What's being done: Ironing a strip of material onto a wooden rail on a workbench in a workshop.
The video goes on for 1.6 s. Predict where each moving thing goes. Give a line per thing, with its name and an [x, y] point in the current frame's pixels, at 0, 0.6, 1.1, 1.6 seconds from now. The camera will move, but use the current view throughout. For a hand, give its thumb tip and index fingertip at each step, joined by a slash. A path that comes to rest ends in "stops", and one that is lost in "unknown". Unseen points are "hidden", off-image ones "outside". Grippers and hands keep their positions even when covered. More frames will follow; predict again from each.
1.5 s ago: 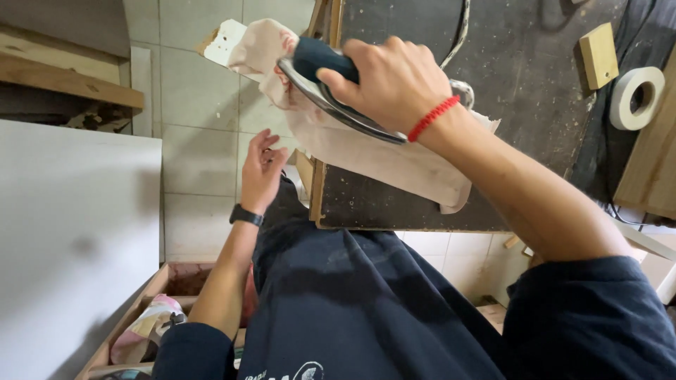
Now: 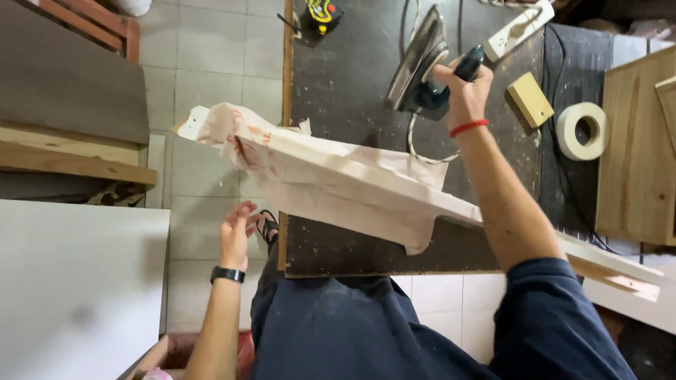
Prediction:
clothes iron with dark handle: [427, 69] [374, 57] [388, 71] [450, 97]
pale cloth with red print: [327, 179] [327, 179] [330, 179] [363, 173]
left hand: [246, 208]/[249, 204] [240, 194]/[239, 187] [226, 146]/[233, 149] [332, 176]/[324, 178]
right hand: [436, 71]/[448, 75] [401, 65]/[405, 68] [413, 83]/[416, 82] [517, 171]/[531, 158]

